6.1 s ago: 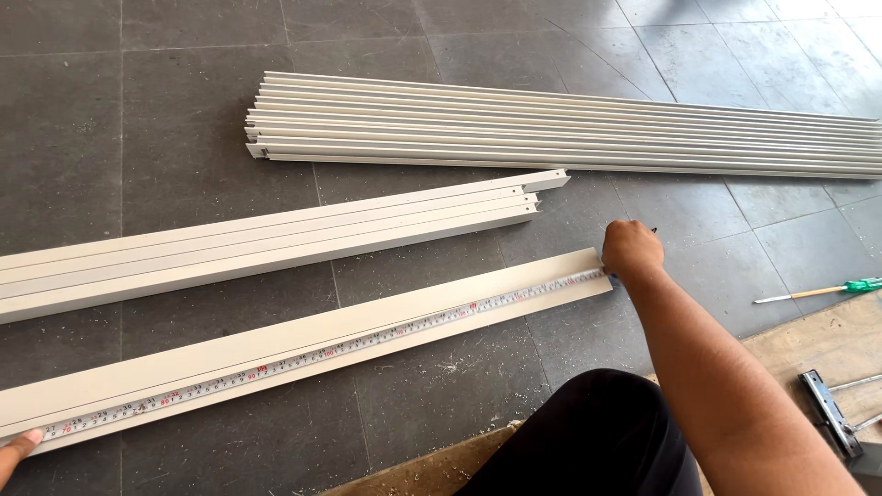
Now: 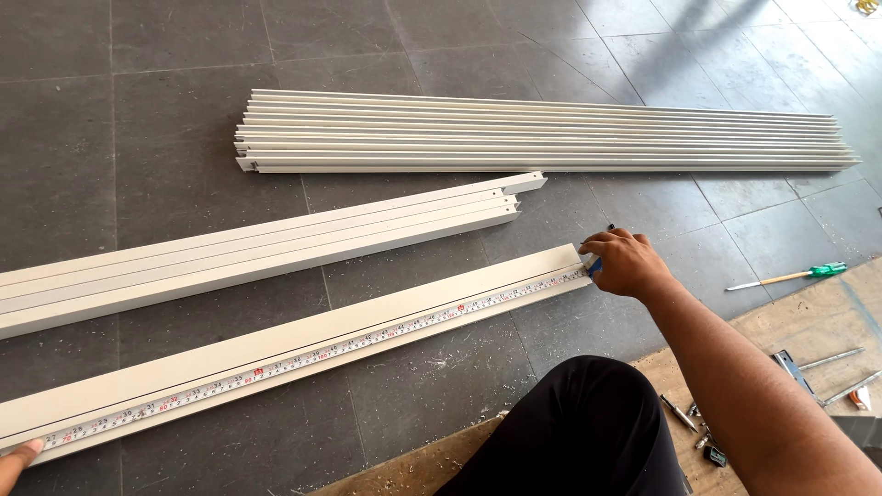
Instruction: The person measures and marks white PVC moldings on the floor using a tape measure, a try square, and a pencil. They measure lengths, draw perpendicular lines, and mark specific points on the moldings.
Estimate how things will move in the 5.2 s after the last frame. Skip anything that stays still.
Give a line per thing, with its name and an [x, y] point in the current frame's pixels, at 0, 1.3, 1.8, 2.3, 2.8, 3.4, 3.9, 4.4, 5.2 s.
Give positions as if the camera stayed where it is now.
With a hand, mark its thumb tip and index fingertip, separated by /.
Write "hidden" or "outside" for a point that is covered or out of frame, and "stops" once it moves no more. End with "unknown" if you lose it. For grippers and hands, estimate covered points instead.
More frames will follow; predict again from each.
blue and white tape measure: [595, 267] [611, 266] [615, 269] [606, 276] [603, 276] [608, 265] stops
short dark pencil: [583, 244] [433, 286] [415, 298] [414, 302] [412, 302] [427, 282] [498, 255] [506, 243] [513, 286]
right hand: [602, 276]/[584, 251] [437, 283]/[428, 283] [426, 296]/[421, 294] [426, 300]/[420, 298] [423, 301]/[418, 298] [439, 279]/[433, 279] [512, 257]/[502, 251] [522, 245]/[510, 238] [524, 274]/[517, 277]

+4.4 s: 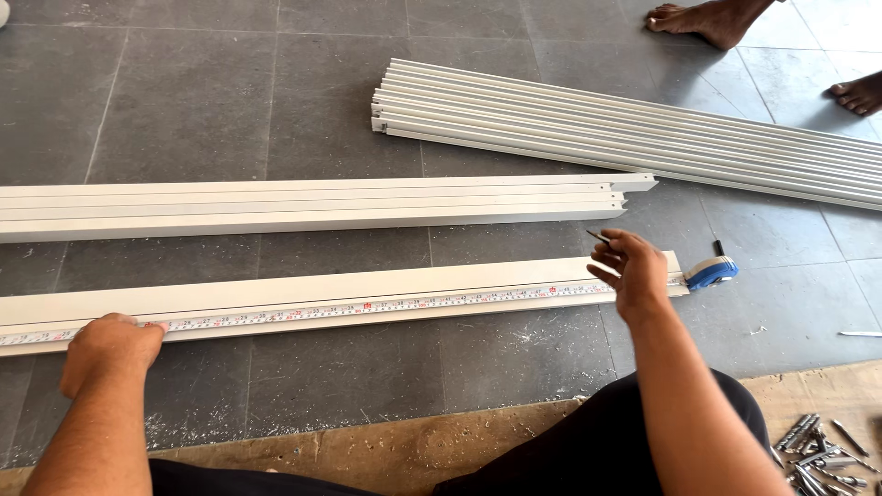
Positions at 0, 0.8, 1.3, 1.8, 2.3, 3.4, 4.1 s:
short dark pencil: [599, 238] [596, 284] [596, 283] [609, 269] [611, 277] [611, 275] [631, 272]
left hand: [162, 328]/[133, 337] [162, 324]/[133, 329] [165, 317]/[139, 321] [175, 317]/[134, 336] [165, 320]/[126, 345] [189, 312]/[147, 338] [189, 321]/[145, 351]
right hand: [616, 242]/[604, 234] [610, 274]/[601, 276] [609, 274]/[598, 275] [625, 264]/[613, 264] [624, 269]/[617, 271] [625, 268]/[616, 271] [648, 265]/[639, 264]

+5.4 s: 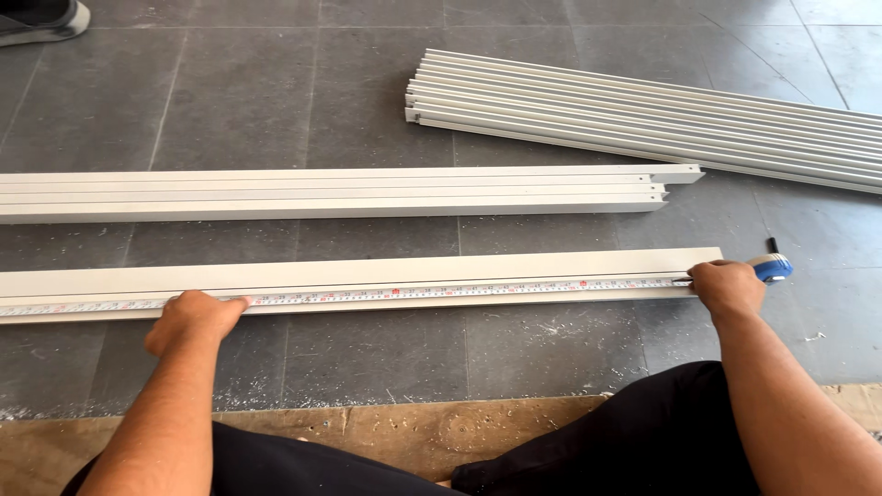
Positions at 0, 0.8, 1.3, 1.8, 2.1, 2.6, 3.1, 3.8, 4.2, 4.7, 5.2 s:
blue and white tape measure: [772, 269] [775, 260] [775, 264] [772, 262] [779, 261] [774, 259] [773, 259] [766, 267] [746, 282] [133, 318] [131, 316]
short dark pencil: [682, 280] [717, 272] [723, 280] [715, 278] [721, 278] [741, 275] [752, 286] [644, 238] [404, 272] [320, 291] [325, 290]
left hand: [250, 304]/[211, 322] [254, 311]/[208, 335] [251, 310]/[206, 335] [261, 307]/[217, 320] [273, 302]/[214, 313] [273, 308]/[217, 326] [269, 304]/[211, 322] [281, 300]/[200, 299] [292, 306]/[214, 300] [285, 309]/[226, 305] [287, 308]/[228, 307]
right hand: [696, 269]/[700, 271] [733, 266]/[730, 272] [741, 273]/[740, 283] [730, 272]/[729, 281] [736, 272]/[738, 284] [763, 274]/[755, 280] [777, 276]/[764, 284] [651, 243]/[650, 237] [402, 276]/[405, 271] [320, 293]/[317, 289] [312, 298]/[316, 290]

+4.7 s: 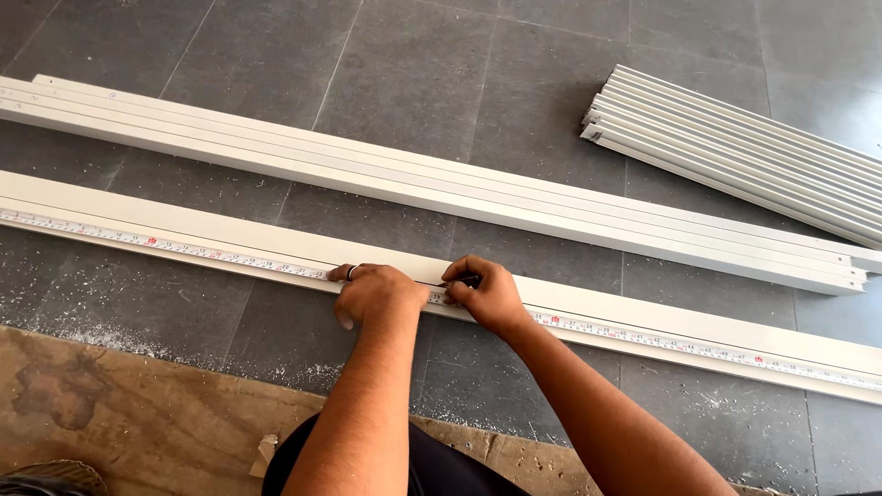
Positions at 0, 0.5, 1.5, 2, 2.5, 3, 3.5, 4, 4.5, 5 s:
blue and white tape measure: [276, 266] [274, 264] [272, 265] [272, 265] [278, 265] [281, 267] outside outside outside [750, 363]
short dark pencil: [455, 282] [461, 283] [459, 289] [460, 289] [459, 287] [458, 286] [623, 259] outside outside [734, 332]
left hand: [419, 292]/[357, 272] [421, 292]/[359, 275] [427, 288]/[363, 276] [428, 289]/[362, 275] [429, 290]/[363, 277] [427, 290]/[365, 278] [415, 289]/[351, 267] [386, 284]/[308, 272] [369, 276]/[299, 263] [336, 272]/[333, 268]
right hand: [455, 284]/[451, 279] [448, 288]/[449, 280] [450, 294]/[453, 289] [449, 294]/[451, 289] [450, 294]/[450, 289] [450, 292]/[449, 286] [618, 266]/[606, 252] outside outside [750, 371]/[748, 339]

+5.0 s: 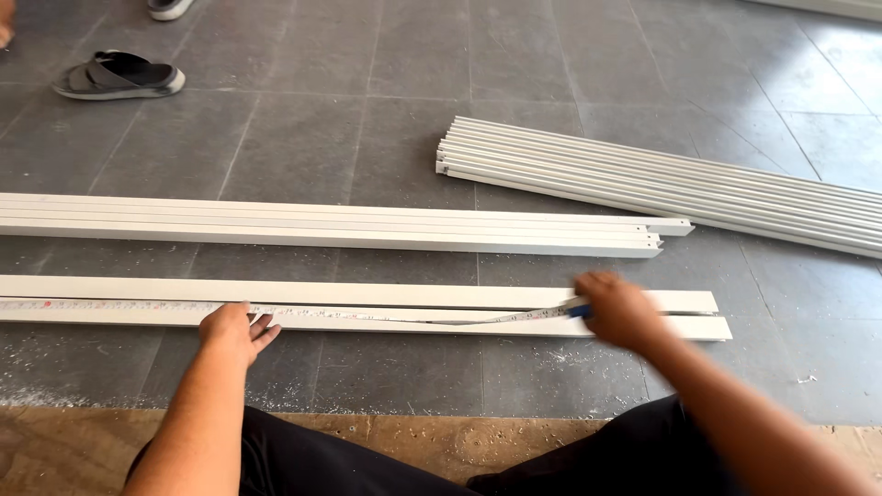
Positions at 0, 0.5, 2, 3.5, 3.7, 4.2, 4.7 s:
blue and white tape measure: [579, 309] [343, 325] [364, 379] [356, 315] [368, 317] [375, 312] [342, 307]
short dark pencil: [568, 289] [360, 298] [544, 287] hidden hidden [683, 320] [667, 303]
long white PVC molding: [358, 321] [358, 321] [358, 321] [358, 321] [358, 321] [424, 324] [375, 311]
left hand: [245, 304]/[246, 303] [333, 309]/[345, 307] [388, 369]/[391, 362] [363, 322]/[355, 323] [375, 321]/[369, 321] [381, 316]/[374, 313] [351, 309]/[345, 305]
right hand: [587, 316]/[581, 292] [337, 350]/[352, 316] [553, 276]/[541, 279] [647, 311]/[645, 312] [644, 313]/[644, 313] [621, 316]/[673, 317] [606, 311]/[662, 304]

